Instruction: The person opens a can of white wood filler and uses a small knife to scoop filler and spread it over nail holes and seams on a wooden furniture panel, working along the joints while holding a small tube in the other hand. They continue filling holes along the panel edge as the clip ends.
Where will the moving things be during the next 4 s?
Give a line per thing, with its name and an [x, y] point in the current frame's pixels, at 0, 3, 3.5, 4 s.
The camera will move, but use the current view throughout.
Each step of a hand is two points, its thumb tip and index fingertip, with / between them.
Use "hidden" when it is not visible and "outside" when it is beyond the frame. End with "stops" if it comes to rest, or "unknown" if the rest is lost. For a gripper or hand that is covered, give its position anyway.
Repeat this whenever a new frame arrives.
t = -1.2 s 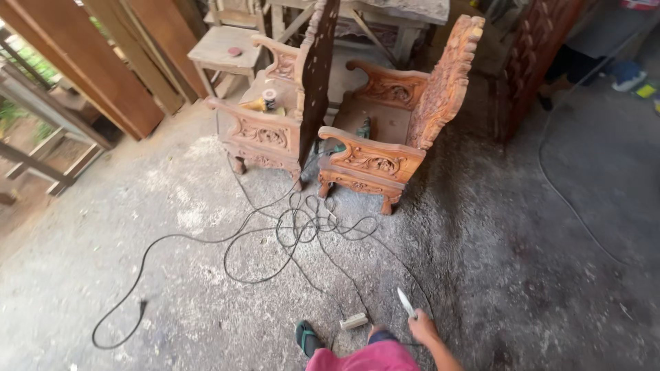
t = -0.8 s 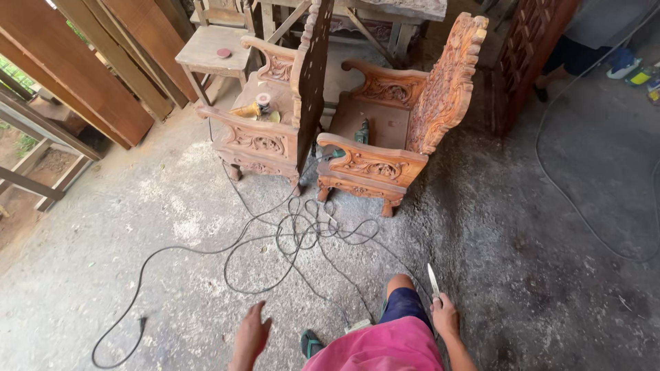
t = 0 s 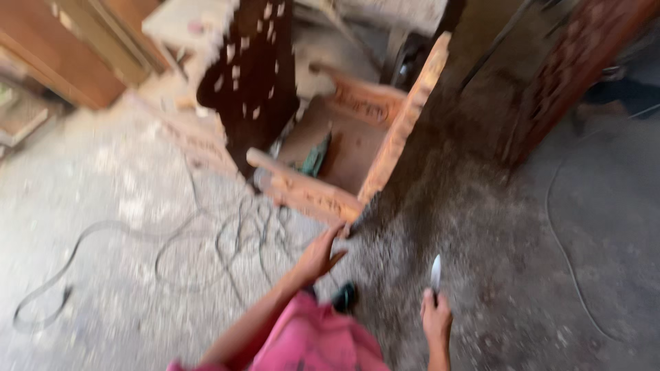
small knife with black handle: [436, 281] outside outside outside
right hand: [427, 290]/[424, 301] outside outside outside

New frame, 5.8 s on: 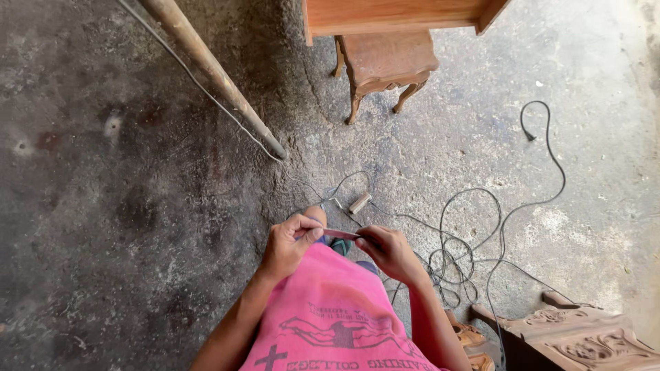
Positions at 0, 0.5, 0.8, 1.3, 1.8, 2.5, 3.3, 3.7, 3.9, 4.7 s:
small knife with black handle: [349, 236] [362, 139] [356, 5] outside outside outside [266, 32] [280, 35] outside outside
left hand: [320, 232]/[319, 229] [321, 102]/[322, 102] [278, 30]/[279, 28] outside outside outside outside outside outside outside
right hand: [357, 243]/[358, 238] [370, 147]/[366, 149] [365, 18]/[359, 19] outside outside outside [254, 18]/[256, 23] [268, 27]/[270, 31] outside outside

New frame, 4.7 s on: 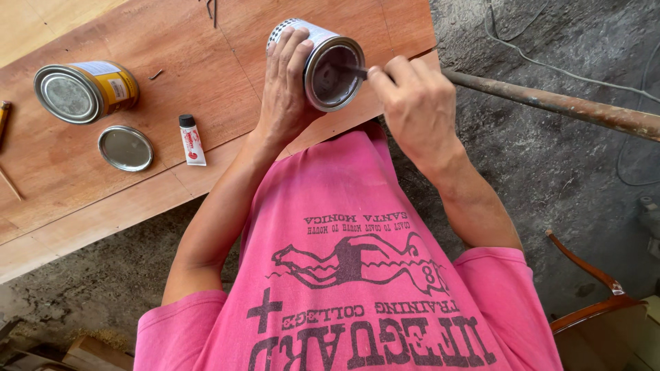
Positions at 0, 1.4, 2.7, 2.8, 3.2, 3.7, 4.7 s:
small knife with black handle: [359, 72] [360, 72] [395, 62] [392, 58] [395, 54] [429, 42] [367, 83]
open red and white can of wood filler: [320, 64] [319, 54] [296, 59] [296, 59] [294, 59] [296, 57] [334, 64]
left hand: [339, 90]/[306, 43] [332, 83]/[296, 26] [321, 88]/[262, 34] [321, 89]/[262, 34] [319, 88]/[260, 36] [323, 86]/[259, 30] [349, 90]/[330, 47]
right hand: [377, 80]/[371, 69] [383, 89]/[376, 84] [407, 82]/[403, 68] [405, 77]/[404, 63] [403, 78]/[399, 66] [434, 60]/[430, 50] [374, 87]/[377, 85]

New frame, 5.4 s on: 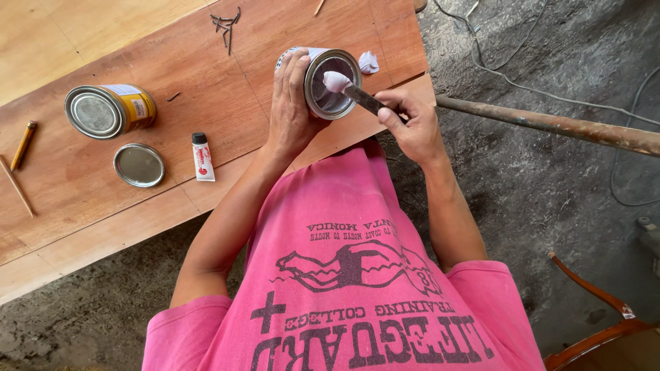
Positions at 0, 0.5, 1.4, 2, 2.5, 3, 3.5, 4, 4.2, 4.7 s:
small knife with black handle: [363, 99] [362, 102] [392, 77] [387, 75] [387, 75] [418, 75] [402, 66] [394, 63] [391, 66] [452, 41]
open red and white can of wood filler: [324, 80] [322, 79] [300, 83] [298, 81] [297, 81] [296, 81] [297, 79] [295, 77] [292, 80] [290, 81]
left hand: [336, 103]/[304, 57] [333, 101]/[299, 55] [323, 109]/[268, 63] [321, 107]/[265, 63] [319, 107]/[264, 64] [316, 106]/[263, 63] stops
right hand: [377, 117]/[378, 101] [371, 119]/[371, 104] [398, 93]/[400, 81] [397, 98]/[394, 80] [396, 100]/[394, 84] [427, 92]/[426, 78] [410, 83]/[411, 70] [404, 88]/[400, 75] [398, 87]/[397, 67] [463, 60]/[463, 38]

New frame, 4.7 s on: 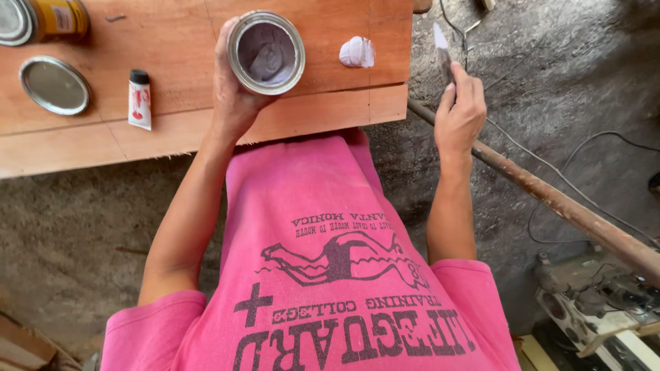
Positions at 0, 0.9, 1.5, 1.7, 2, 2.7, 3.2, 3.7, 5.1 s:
small knife with black handle: [445, 62] [305, 93] [325, 102] [357, 103] [397, 94] [382, 78] [399, 82] [277, 106] [4, 106]
open red and white can of wood filler: [265, 54] [271, 70] [267, 67] [274, 65] [253, 60] [136, 14] [143, 16] stops
small white and red tube: [139, 105] [139, 105] [139, 105] [139, 105] [139, 105] [139, 105] [142, 98] [232, 122] [61, 131]
black tube cap: [139, 77] [139, 77] [139, 77] [139, 77] [139, 77] [144, 78] [147, 79] [251, 115] [30, 109]
left hand: [290, 83]/[234, 22] [291, 100]/[262, 44] [287, 94]/[247, 30] [290, 92]/[260, 29] [276, 90]/[223, 21] [192, 44]/outside [156, 106]/[137, 86] [227, 133]/[225, 107] [66, 123]/[105, 119]
right hand: [450, 85]/[456, 63] [322, 104]/[318, 97] [335, 124]/[340, 105] [364, 129]/[373, 109] [399, 114]/[407, 101] [385, 98]/[385, 87] [401, 103]/[401, 92] [265, 112]/[268, 108] [36, 121]/[16, 100]

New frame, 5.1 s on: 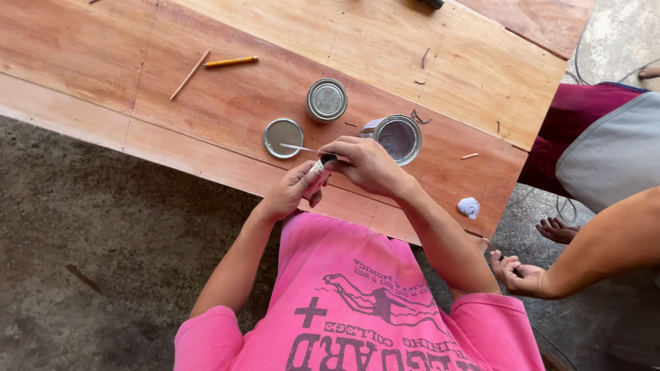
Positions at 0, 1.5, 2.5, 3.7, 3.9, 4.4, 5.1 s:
small knife with black handle: [315, 151] [429, 197] [430, 243] [418, 245] [418, 243] [413, 241] [467, 243]
small white and red tube: [312, 174] [339, 182] [369, 208] [376, 213] [377, 214] [377, 214] [368, 205]
black tube cap: [328, 160] [327, 106] stops
left hand: [315, 171]/[327, 177] [343, 191]/[343, 175] [375, 211]/[377, 204] [384, 218]/[382, 212] [384, 217]/[383, 212] [384, 216]/[381, 212] [373, 210]/[375, 203]
right hand: [325, 167]/[321, 151] [431, 205]/[431, 192] [436, 259]/[446, 247] [425, 260]/[432, 249] [424, 258]/[431, 247] [420, 257]/[426, 245] [466, 257]/[470, 249]

